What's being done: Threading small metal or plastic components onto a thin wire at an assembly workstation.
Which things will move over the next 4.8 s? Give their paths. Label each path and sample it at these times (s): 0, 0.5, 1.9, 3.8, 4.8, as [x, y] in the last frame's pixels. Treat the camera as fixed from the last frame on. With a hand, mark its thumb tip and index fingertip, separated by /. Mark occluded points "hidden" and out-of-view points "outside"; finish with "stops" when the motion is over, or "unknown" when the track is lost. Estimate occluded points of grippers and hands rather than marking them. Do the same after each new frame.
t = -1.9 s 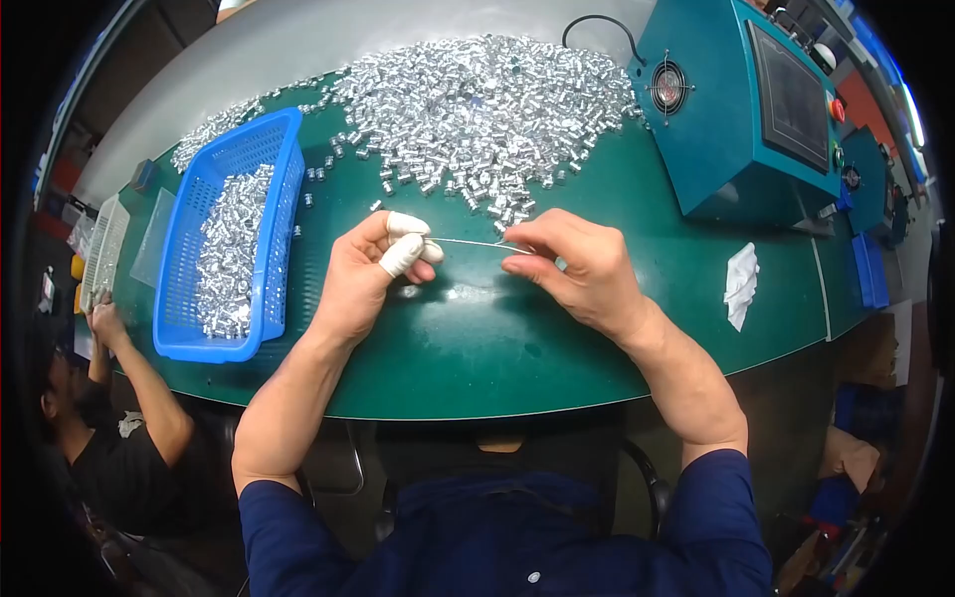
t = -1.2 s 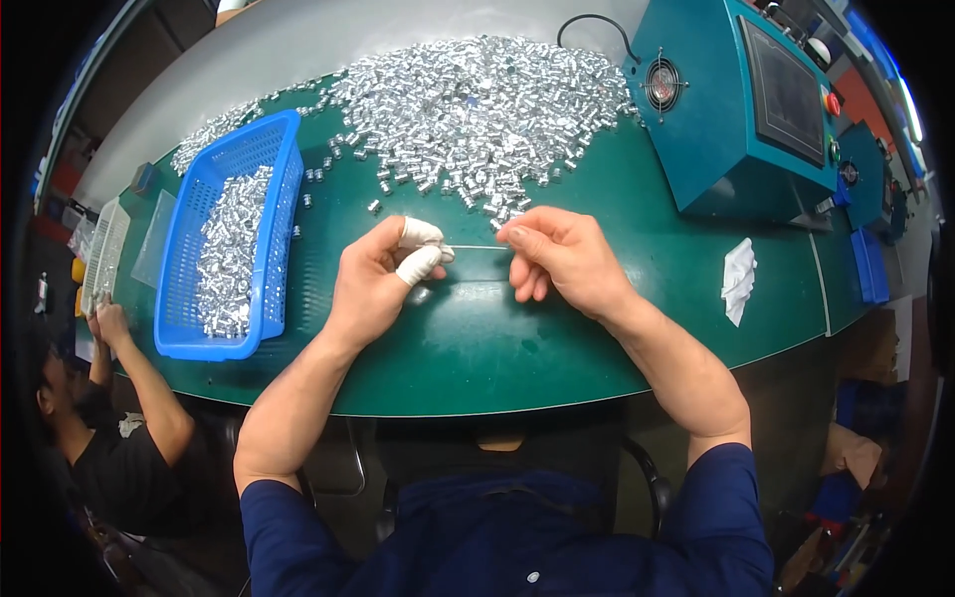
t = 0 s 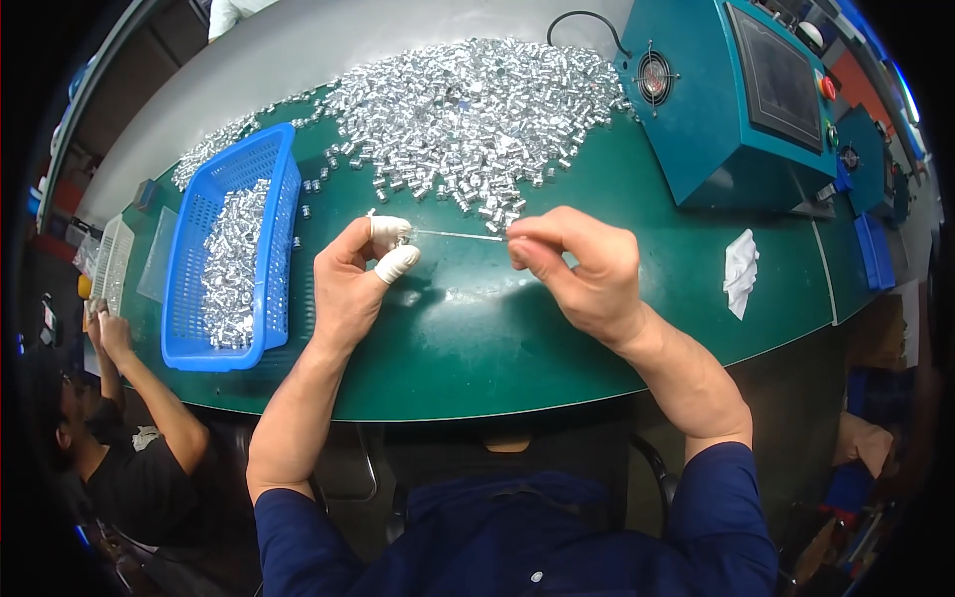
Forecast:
thin bent metal wire: [466, 236] [460, 253] [465, 265] [476, 246] [477, 254]
small silver metal component: [404, 236] [404, 247] [432, 263] [439, 247] [435, 251]
left hand: [415, 253]/[404, 234] [422, 263]/[408, 236] [438, 274]/[435, 254] [446, 260]/[442, 250] [444, 258]/[442, 251]
right hand: [519, 240]/[518, 228] [509, 265]/[509, 255] [500, 264]/[493, 257] [499, 271]/[495, 258] [505, 252]/[504, 234]

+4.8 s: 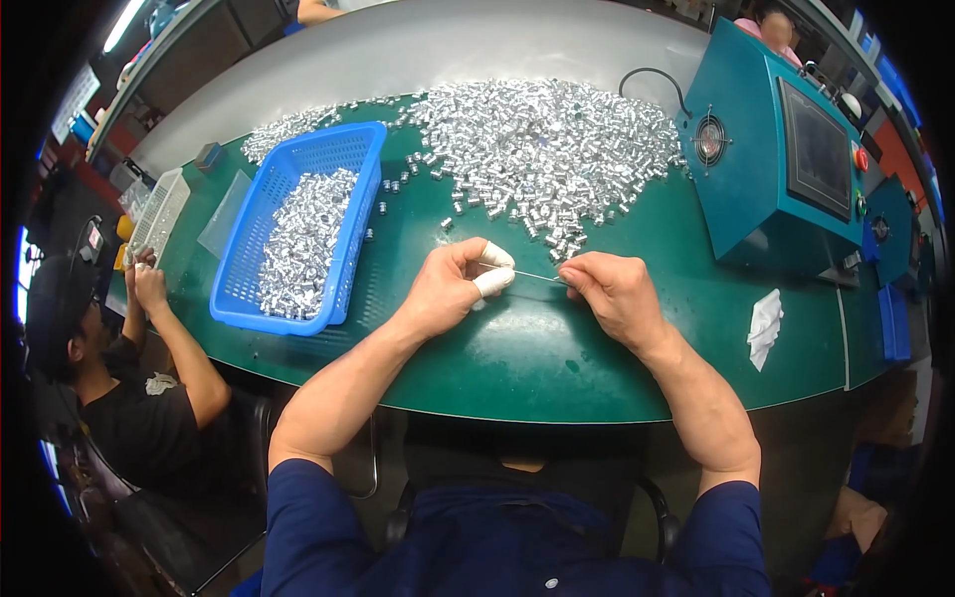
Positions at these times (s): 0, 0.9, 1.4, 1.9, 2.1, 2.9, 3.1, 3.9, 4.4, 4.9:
thin bent metal wire: [539, 276] [547, 269] [554, 267] [555, 269] [548, 259] [553, 269] [557, 270] [559, 269] [536, 266] [544, 268]
right hand: [565, 278]/[566, 262] [573, 283]/[573, 276] [596, 258]/[583, 285] [593, 270]/[588, 281] [588, 259]/[584, 264] [584, 274]/[583, 279] [583, 283]/[583, 284] [589, 273]/[587, 264] [570, 266]/[555, 275] [580, 270]/[571, 278]

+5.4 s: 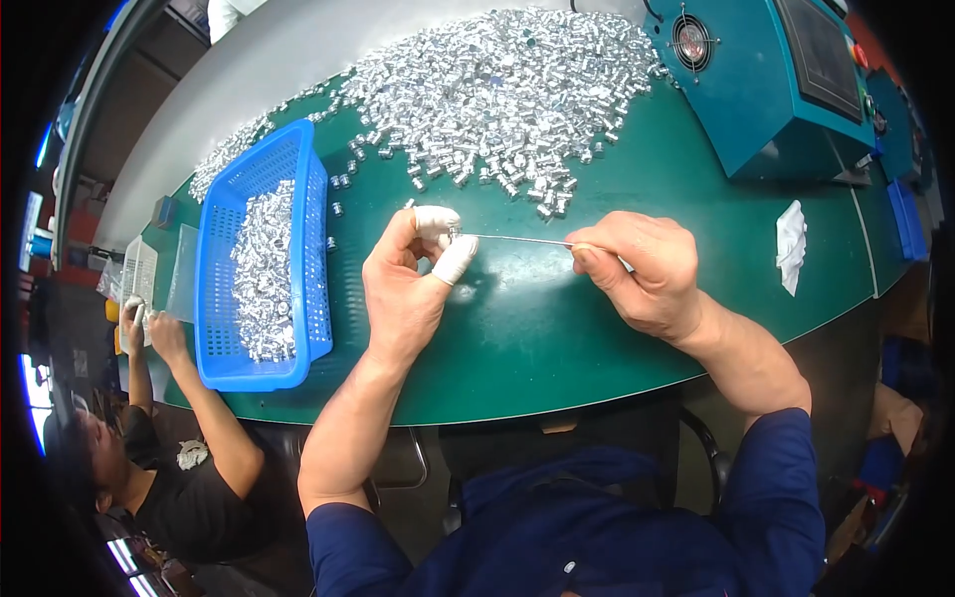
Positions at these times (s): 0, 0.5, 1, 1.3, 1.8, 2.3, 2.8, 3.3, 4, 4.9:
thin bent metal wire: [524, 239] [522, 242] [522, 243] [523, 228] [531, 238] [505, 226] [487, 209] [486, 196] [498, 202] [524, 230]
small silver metal component: [452, 236] [462, 238] [459, 231] [464, 234] [474, 240] [469, 222] [464, 216] [466, 212] [475, 218] [485, 237]
left hand: [473, 246]/[454, 223] [477, 250]/[460, 229] [464, 246]/[457, 218] [472, 249]/[460, 224] [485, 258]/[473, 241] [471, 234]/[466, 222] [468, 224]/[463, 219] [476, 222]/[468, 219] [488, 231]/[476, 228] [497, 249]/[485, 240]
right hand: [577, 251]/[575, 247] [571, 254]/[575, 252] [570, 259]/[572, 250] [576, 226]/[560, 240] [560, 253]/[551, 217] [534, 462]/[518, 422] outside/[464, 591] outside/[471, 586] [552, 356]/[538, 335] [558, 232]/[553, 224]

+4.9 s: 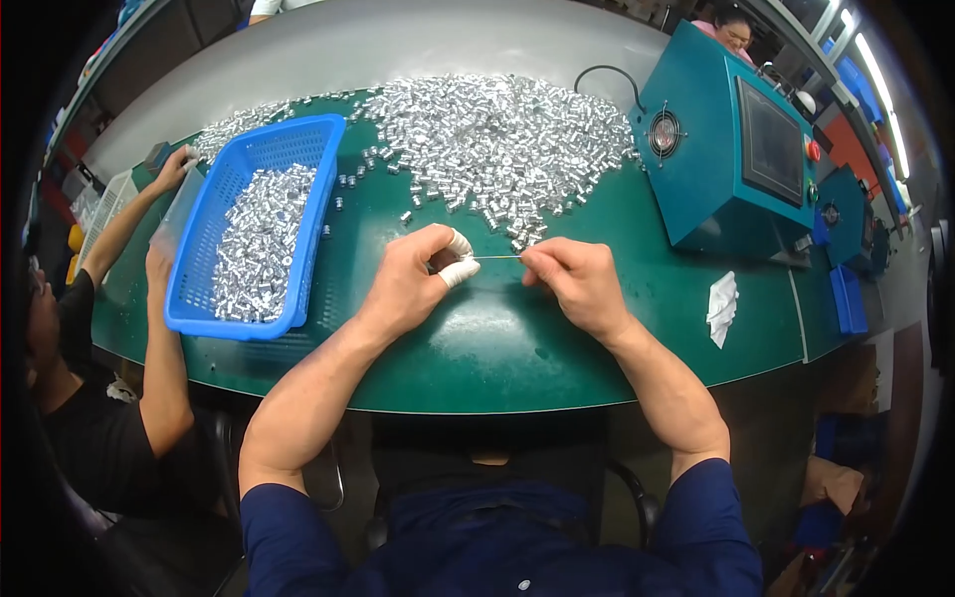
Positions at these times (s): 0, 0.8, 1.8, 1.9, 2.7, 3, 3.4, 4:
right hand: [526, 262]/[523, 255] [539, 256]/[525, 264] [540, 263]/[532, 277] [537, 257]/[529, 268] [545, 251]/[529, 253] [549, 248]/[531, 247] [539, 259]/[530, 262] [532, 261]/[533, 258]

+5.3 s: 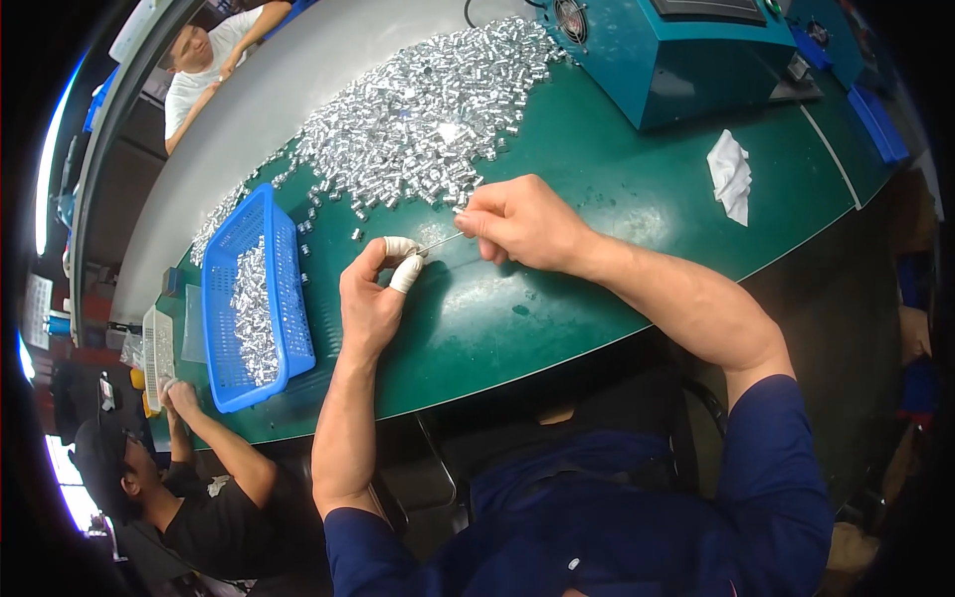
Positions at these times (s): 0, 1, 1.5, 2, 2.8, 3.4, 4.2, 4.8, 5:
thin bent metal wire: [445, 239] [469, 186] [433, 223] [432, 225] [439, 245] [439, 233] [452, 237] [441, 233] [437, 233]
small silver metal component: [419, 252] [385, 240] [395, 248] [404, 250] [420, 254] [413, 248] [422, 250] [411, 250] [411, 253]
left hand: [418, 261]/[415, 253] [387, 248]/[388, 235] [390, 250]/[397, 233] unknown
right hand: [459, 223]/[473, 234] [475, 187]/[477, 200] [467, 211]/[459, 206] [468, 211]/[462, 204] [460, 232]/[450, 232] [463, 224]/[462, 214] [469, 209]/[454, 223] [458, 219]/[462, 243] [459, 213]/[453, 232]

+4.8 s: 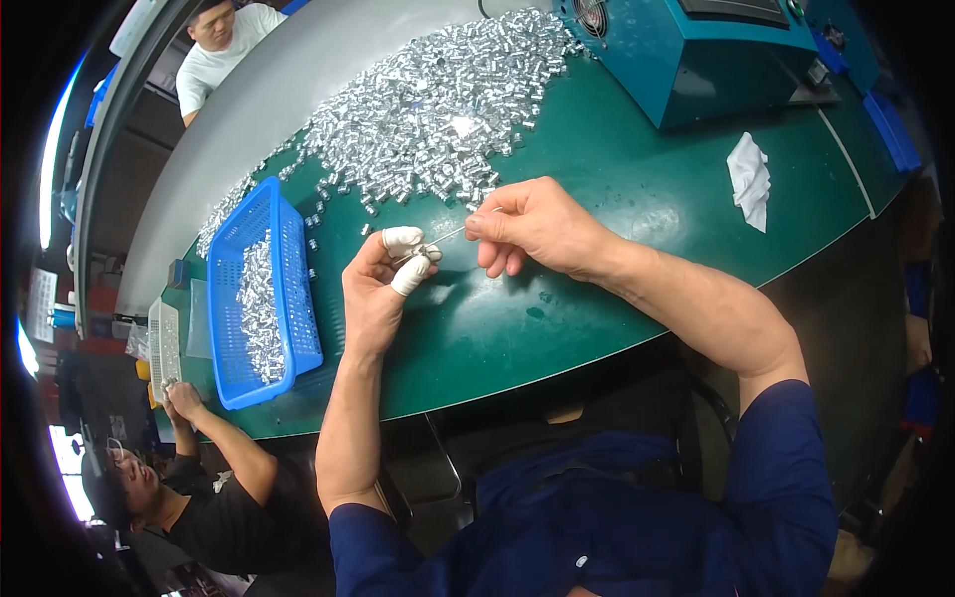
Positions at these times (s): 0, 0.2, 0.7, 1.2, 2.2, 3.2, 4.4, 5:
thin bent metal wire: [452, 233] [448, 233] [453, 224] [489, 165] [439, 239] [456, 230] stops
small silver metal component: [421, 249] [420, 253] [420, 243] [367, 231] [402, 243] [422, 246] [432, 250] [425, 246]
left hand: [426, 259]/[419, 238] [424, 264]/[420, 239] [422, 254]/[421, 235] [374, 239]/[371, 225] [421, 254]/[401, 238] [430, 258]/[417, 242] [442, 264]/[436, 250] [434, 258]/[423, 243]
right hand: [470, 219]/[473, 243] [471, 213]/[464, 232] [476, 203]/[474, 230] [518, 175]/[508, 178] [485, 234]/[481, 229] [487, 208]/[485, 235] [480, 221]/[479, 210] [484, 220]/[486, 229]

